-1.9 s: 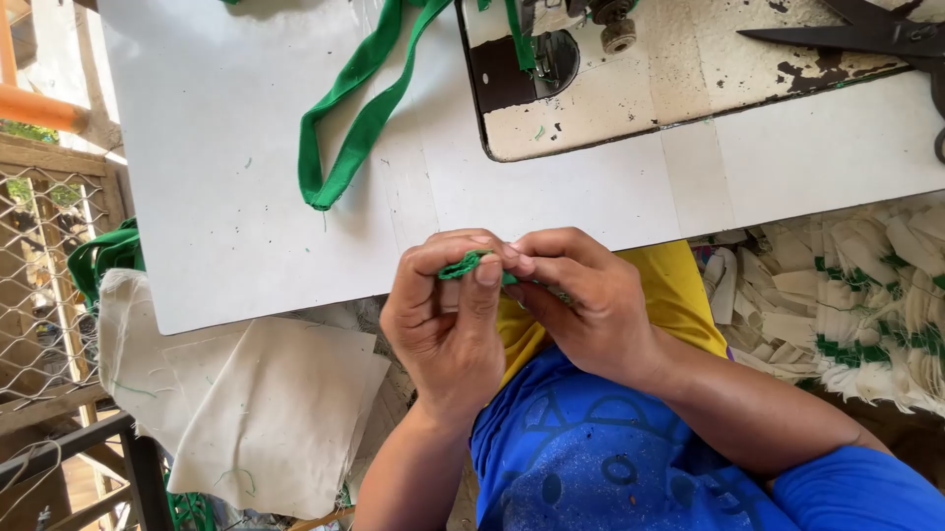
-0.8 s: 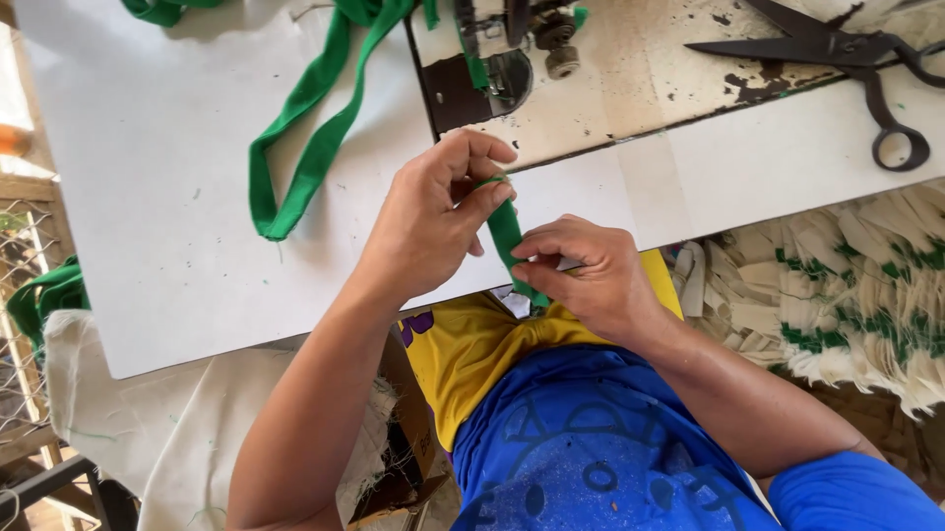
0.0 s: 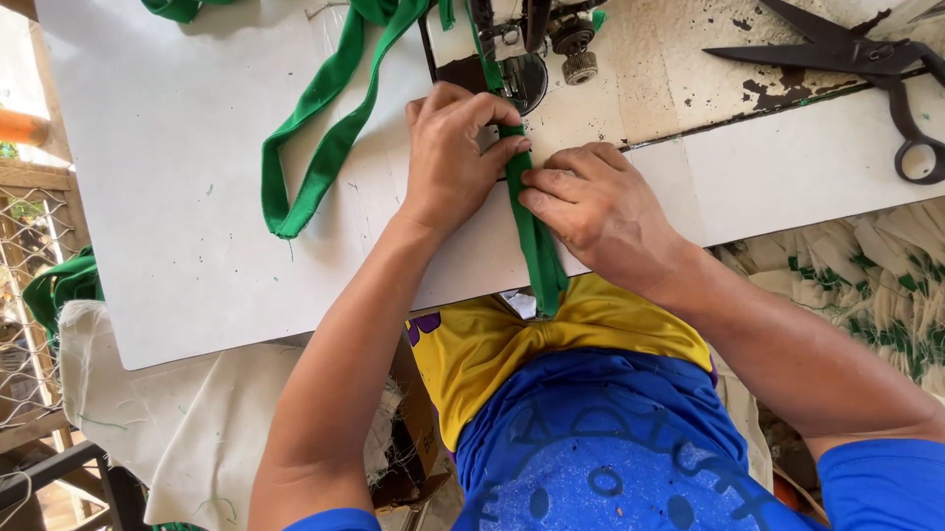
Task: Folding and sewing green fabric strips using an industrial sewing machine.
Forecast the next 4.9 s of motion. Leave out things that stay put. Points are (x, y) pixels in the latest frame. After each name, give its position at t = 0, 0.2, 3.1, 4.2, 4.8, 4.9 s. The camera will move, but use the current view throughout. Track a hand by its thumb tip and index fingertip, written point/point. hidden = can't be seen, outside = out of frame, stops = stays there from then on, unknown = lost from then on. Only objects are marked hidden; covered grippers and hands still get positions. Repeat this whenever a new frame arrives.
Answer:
green fabric strip: (532, 229) (528, 219) (533, 174) (587, 224) (577, 351) (578, 352)
green oil bottle with red nozzle: hidden hidden (590, 216) (190, 230) stops
left hand: (528, 142)/(513, 124) (526, 130)/(506, 127) (437, 237)/(430, 238) (569, 337)/(538, 277) (598, 453)/(592, 489) (599, 448)/(578, 491)
right hand: (535, 191)/(523, 193) (535, 179)/(520, 182) (591, 257)/(589, 166) (629, 330)/(620, 320) (620, 374)/(603, 388) (614, 397)/(597, 394)

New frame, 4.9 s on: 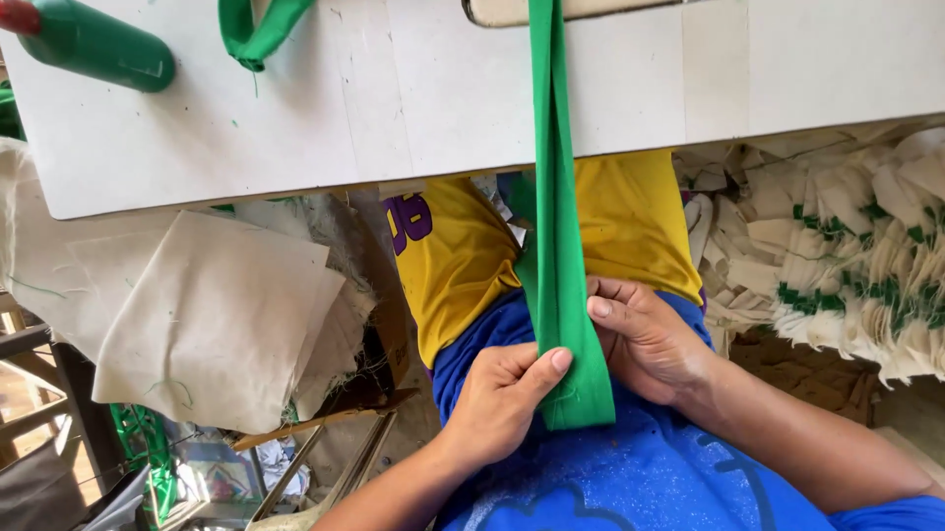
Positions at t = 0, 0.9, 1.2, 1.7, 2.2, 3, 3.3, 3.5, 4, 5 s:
green fabric strip: (558, 251) (579, 257) (552, 210) (563, 140) (580, 96) (566, 99) (560, 93) (547, 81) (545, 48) (547, 77)
left hand: (566, 355)/(536, 397) (546, 300)/(542, 279) (583, 248)/(573, 243) (530, 120)/(525, 108) (563, 28)/(567, 33) (580, 100)/(566, 35) (572, 111)/(559, 50) (560, 106)/(551, 39) (551, 0)/outside (536, 283)/(520, 257)
right hand: (589, 305)/(571, 304) (591, 342)/(576, 324) (583, 324)/(574, 313) (566, 242)/(555, 233) (574, 242)/(574, 219) (576, 248)/(557, 229) (570, 246)/(552, 227) (560, 230)/(539, 214) (549, 127)/(534, 104) (581, 139)/(570, 126)

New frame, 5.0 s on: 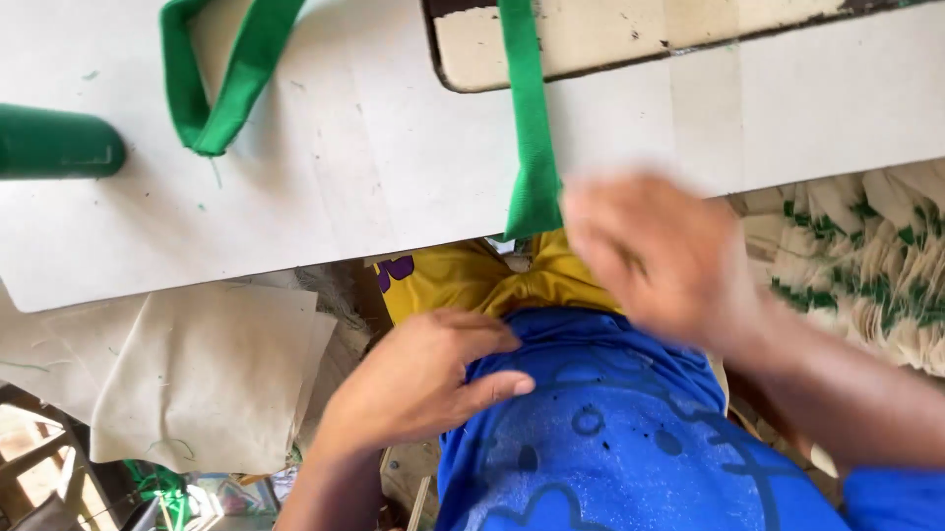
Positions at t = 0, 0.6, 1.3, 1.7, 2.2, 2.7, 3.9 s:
green fabric strip: (532, 148) (511, 251) (537, 250) (539, 248) (555, 252) (545, 227) (562, 169)
left hand: (534, 367)/(515, 325) (531, 357)/(487, 297) (522, 316)/(522, 327) (528, 285)/(518, 301) (552, 305)/(549, 316) (555, 316)/(535, 337) (519, 86)/(509, 114)
right hand: (572, 213)/(560, 197) (587, 434)/(577, 415) (546, 319)/(548, 326) (547, 328)/(556, 328) (560, 335)/(569, 343) (559, 353)/(566, 356) (554, 272)/(555, 274)

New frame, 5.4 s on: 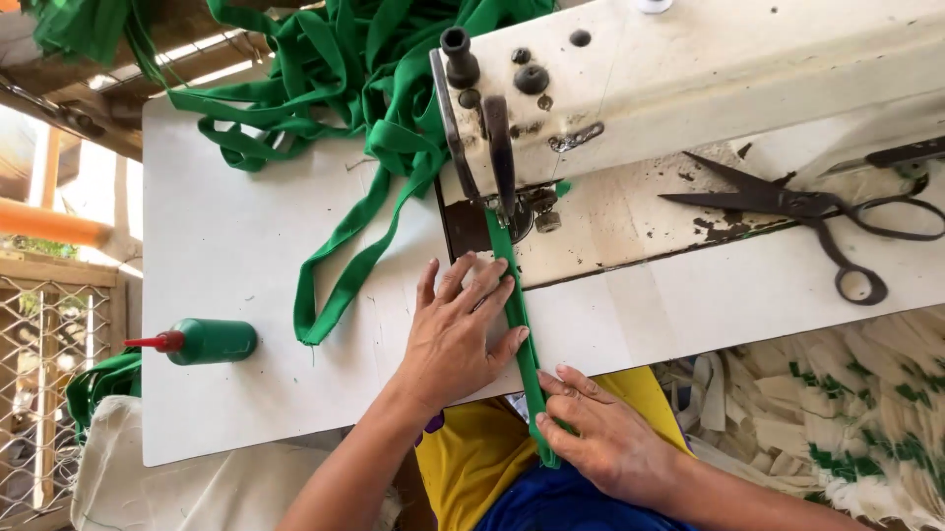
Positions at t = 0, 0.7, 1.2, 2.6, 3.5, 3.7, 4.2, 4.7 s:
green fabric strip: (526, 354) (525, 345) (527, 350) (524, 335) (506, 289) (512, 313) (522, 325) (536, 384)
left hand: (524, 332)/(511, 287) (537, 366)/(517, 292) (536, 368)/(515, 293) (544, 379)/(521, 308) (518, 300)/(498, 246) (516, 267)/(496, 207) (515, 403)/(500, 384) (567, 526)/(557, 517)
right hand: (552, 434)/(540, 425) (549, 442)/(544, 426) (554, 437)/(543, 430) (548, 436)/(539, 429) (523, 335)/(519, 342) (518, 300)/(522, 305) (554, 382)/(549, 377) (573, 515)/(583, 521)

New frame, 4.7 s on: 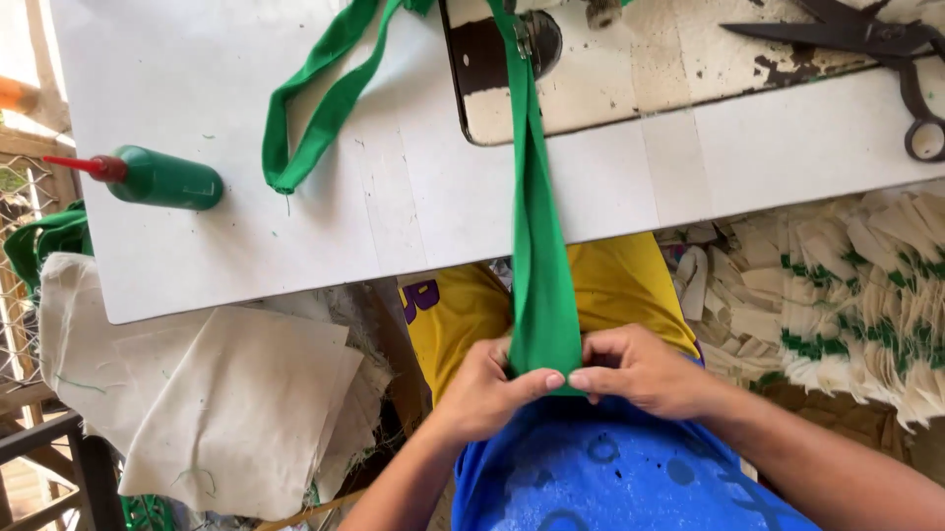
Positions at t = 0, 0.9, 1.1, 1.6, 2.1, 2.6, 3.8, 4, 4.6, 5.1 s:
green fabric strip: (540, 243) (545, 250) (542, 256) (548, 254) (540, 253) (528, 243) (548, 230) (550, 234) (540, 223) (541, 222)
left hand: (566, 377)/(555, 370) (555, 352)/(547, 350) (549, 355)/(529, 385) (565, 355)/(541, 380) (560, 356)/(537, 379) (535, 368)/(535, 388) (548, 138)/(517, 167) (553, 164)/(515, 188) (538, 173)/(525, 125) (538, 182)/(527, 137)
right hand: (568, 370)/(577, 376) (564, 351)/(569, 354) (567, 359)/(574, 360) (574, 359)/(578, 361) (560, 378)/(568, 385) (554, 332)/(532, 318) (568, 304)/(570, 322) (574, 313)/(576, 326) (561, 322)/(556, 321) (575, 317)/(562, 317)

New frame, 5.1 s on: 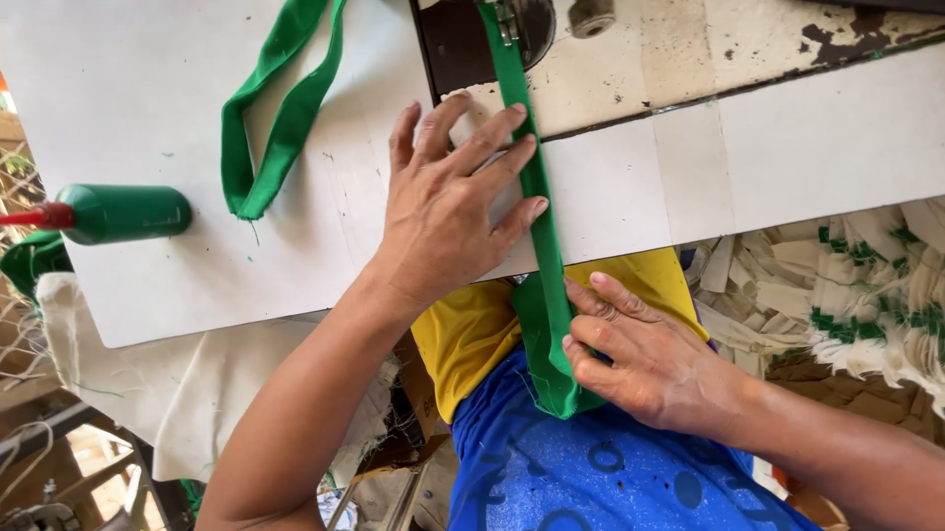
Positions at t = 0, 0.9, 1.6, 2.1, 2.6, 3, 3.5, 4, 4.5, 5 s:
green fabric strip: (545, 243) (536, 205) (517, 165) (527, 172) (517, 183) (523, 178) (527, 175) (542, 189) (556, 261) (550, 264)
left hand: (540, 197)/(527, 144) (528, 157)/(497, 99) (512, 102)/(505, 70) (518, 159)/(519, 141) (499, 103)/(503, 83) (499, 93)/(501, 81) (487, 64)/(499, 51) (506, 386)/(472, 331) (575, 359)/(573, 352) (562, 379)/(565, 360)
right hand: (583, 349)/(569, 346) (564, 277)/(559, 280) (531, 201)/(531, 206) (540, 191)/(536, 193) (519, 133)/(523, 134) (523, 95)/(533, 107) (530, 87)/(523, 72) (533, 308)/(551, 249) (590, 361)/(581, 361) (564, 170)/(579, 162)

